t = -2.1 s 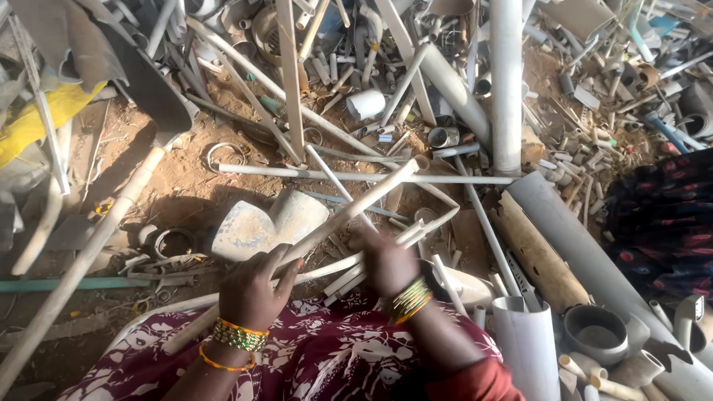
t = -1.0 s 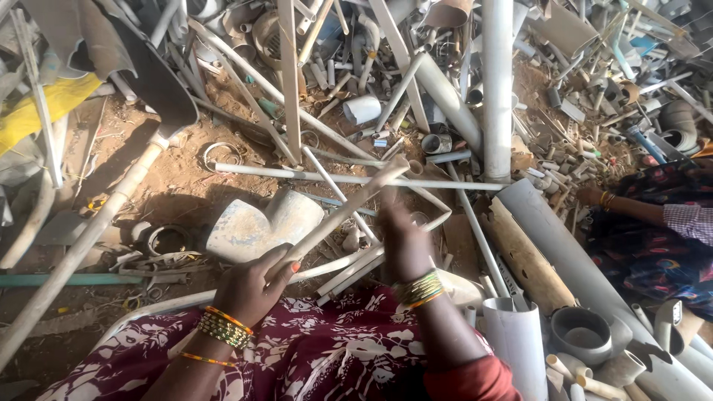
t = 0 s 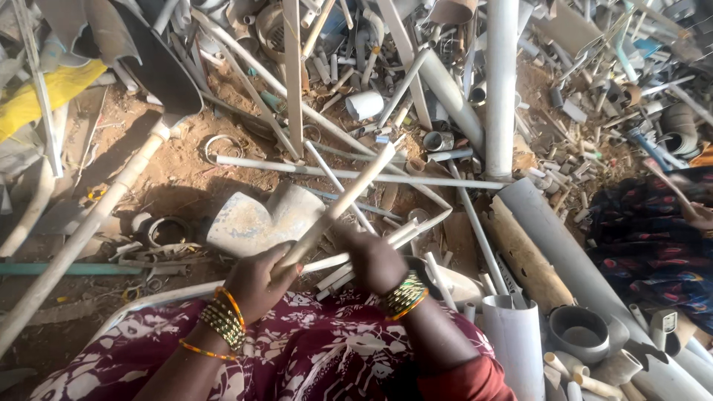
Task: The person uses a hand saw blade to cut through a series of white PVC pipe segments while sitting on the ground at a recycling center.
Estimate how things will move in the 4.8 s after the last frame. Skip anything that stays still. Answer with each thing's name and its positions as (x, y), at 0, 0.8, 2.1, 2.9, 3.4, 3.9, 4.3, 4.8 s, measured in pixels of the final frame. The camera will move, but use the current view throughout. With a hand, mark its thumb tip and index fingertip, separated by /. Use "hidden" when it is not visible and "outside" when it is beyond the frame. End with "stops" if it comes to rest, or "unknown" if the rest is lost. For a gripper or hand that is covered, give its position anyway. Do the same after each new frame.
cream-white PVC pipe segment: (306, 243) (310, 242) (335, 197) (349, 217) (352, 200) (346, 192) stops
red hand saw blade: (332, 223) (347, 217) (316, 238) (416, 167) (384, 194) (380, 183) (339, 211) (348, 206)
left hand: (301, 267)/(293, 242) (302, 271)/(296, 255) (290, 261)/(282, 246) (276, 263)/(290, 236) (279, 262)/(286, 232) stops
right hand: (363, 233)/(344, 205) (370, 213)/(354, 205) (349, 237)/(332, 223) (409, 194)/(399, 174) (378, 209)/(368, 186) (383, 206)/(379, 187) (360, 224)/(351, 209) (365, 213)/(355, 196)

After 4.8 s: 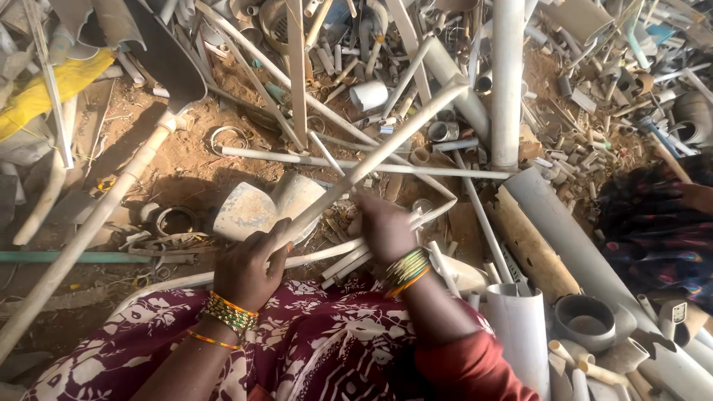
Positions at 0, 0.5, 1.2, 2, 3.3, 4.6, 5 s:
cream-white PVC pipe segment: (349, 180) (346, 174) (341, 189) (366, 178) (358, 176) (342, 218) (357, 221)
red hand saw blade: (353, 194) (378, 171) (358, 185) (343, 205) (314, 223) (402, 161) (432, 112)
left hand: (285, 250)/(286, 220) (284, 248)/(284, 219) (276, 245)/(285, 217) (302, 258)/(297, 236) (300, 263)/(299, 232) (304, 290)/(322, 250) (305, 298)/(319, 255)
right hand: (369, 202)/(359, 184) (381, 191)/(374, 180) (366, 208)/(363, 194) (356, 221)/(341, 195) (342, 226)/(324, 205) (400, 193)/(394, 167) (425, 178)/(421, 150)

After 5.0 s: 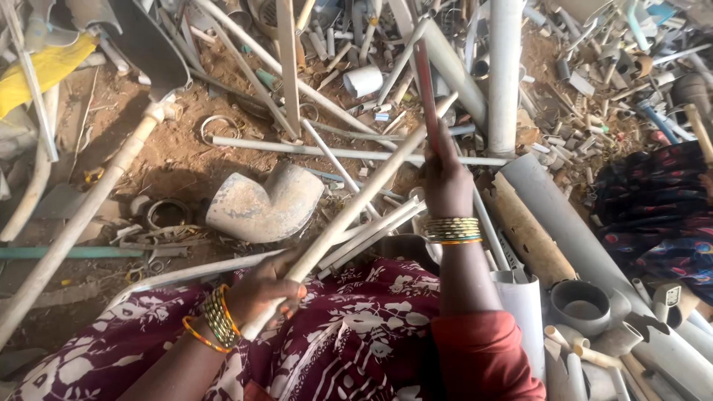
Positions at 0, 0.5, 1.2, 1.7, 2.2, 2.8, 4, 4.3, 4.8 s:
cream-white PVC pipe segment: (352, 212) (353, 222) (348, 209) (341, 216) (368, 198) (330, 164) (317, 160) (323, 168) (332, 177)
red hand saw blade: (427, 98) (347, 157) (386, 134) (352, 156) (436, 91) (293, 215) (312, 193) (360, 149) (412, 103)
left hand: (301, 292)/(314, 247) (304, 295)/(316, 249) (299, 284)/(307, 283) (295, 282)/(294, 298) (311, 277)/(310, 265) (291, 258)/(290, 240) (283, 246)/(272, 225) (287, 249)/(279, 228) (281, 266)/(286, 240)
right hand: (421, 166)/(417, 137) (395, 186)/(375, 156) (397, 181)/(390, 141) (381, 188)/(368, 151) (428, 168)/(434, 142) (315, 232)/(300, 216) (336, 211)/(322, 188) (369, 187)/(366, 160) (397, 176)/(403, 153)

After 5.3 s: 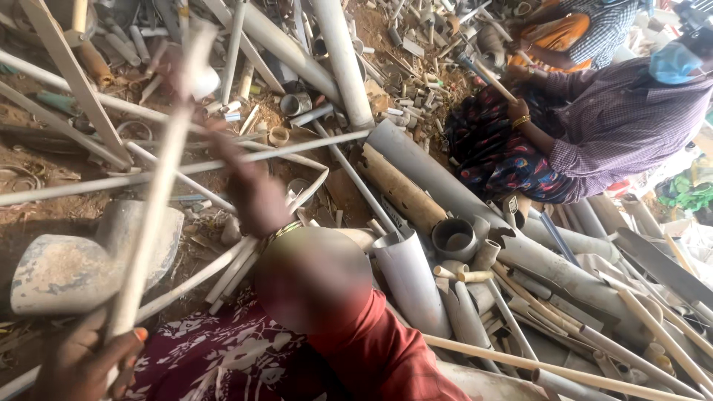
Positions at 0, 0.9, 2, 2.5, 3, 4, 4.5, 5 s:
cream-white PVC pipe segment: (154, 212) (177, 210) (149, 198) (145, 188) (123, 150) (112, 284) (126, 263) (140, 255)
red hand saw blade: (200, 111) (227, 129) (173, 198) (149, 219) (144, 265) (123, 311) (179, 256) (175, 206)
left hand: (134, 338)/(134, 299) (142, 325)/(126, 317) (112, 320)/(87, 301) (108, 322)/(83, 302) (135, 321)/(124, 296) (128, 393)/(124, 333) outside/(129, 341) outside/(131, 335)
right hand: (232, 185)/(224, 163) (233, 193)/(223, 180) (208, 222)/(182, 193) (190, 246)/(175, 228) (203, 268)/(149, 258) (198, 303)/(147, 292) (219, 298)/(184, 258) (221, 257)/(201, 227)

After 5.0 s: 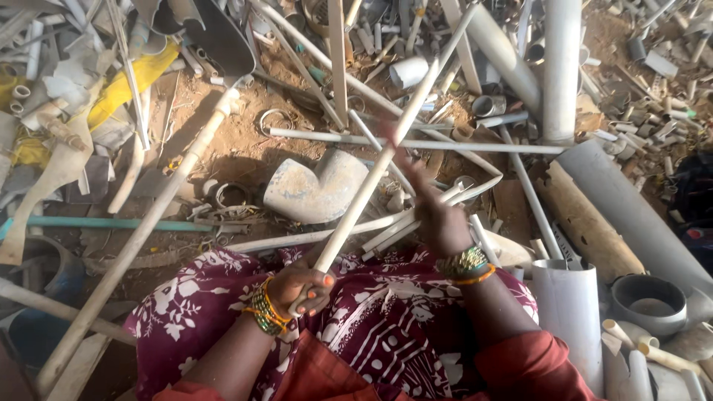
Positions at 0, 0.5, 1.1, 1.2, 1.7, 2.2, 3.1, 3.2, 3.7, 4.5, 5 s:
cream-white PVC pipe segment: (371, 182) (360, 189) (434, 187) (412, 194) (393, 181) (394, 171) (402, 187) (422, 188) (425, 149) (334, 170) (380, 228)
red hand saw blade: (401, 156) (338, 226) (444, 141) (416, 166) (413, 161) (403, 169) (431, 136) (405, 147) (419, 191) (416, 182) (468, 150)
left hand: (325, 280)/(345, 236) (327, 272)/(346, 245) (358, 273)/(353, 265) (351, 269)/(351, 256) (338, 273)/(344, 227) (333, 269)/(345, 231) (333, 276)/(352, 243) (348, 281)/(356, 247) (357, 270)/(362, 246) (291, 219)/(287, 201) (314, 232)/(320, 207)
right hand: (416, 210)/(413, 178) (382, 240)/(361, 223) (438, 192)/(457, 161) (424, 203)/(418, 169) (413, 214)/(418, 181) (407, 210)/(402, 181) (433, 190)/(444, 153) (418, 202)/(428, 166) (433, 207)/(409, 179) (443, 211)/(426, 176) (468, 195)/(483, 165)

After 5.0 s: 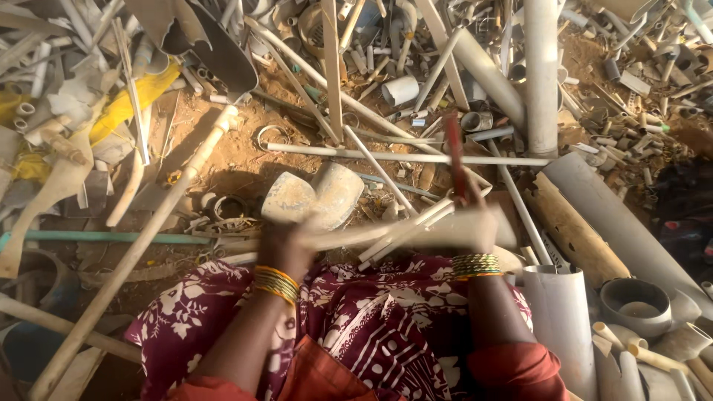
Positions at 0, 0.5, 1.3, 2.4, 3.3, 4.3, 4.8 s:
cream-white PVC pipe segment: (373, 234) (355, 215) (347, 209) (360, 209) (337, 182) (375, 202) (376, 210)
red hand saw blade: (456, 158) (410, 191) (426, 183) (461, 127) (431, 148) (415, 196) (372, 242)
left hand: (309, 238)/(315, 214) (327, 243)/(322, 228) (317, 234)/(317, 216) (327, 241)/(322, 222) (321, 228)/(315, 211) (348, 246)/(339, 232) (347, 251)/(338, 237)
right hand: (457, 202)/(471, 172) (417, 232)/(411, 204) (428, 219)/(420, 197) (458, 188)/(459, 165) (439, 209)/(435, 165) (431, 223)/(428, 212) (406, 231)/(387, 213)

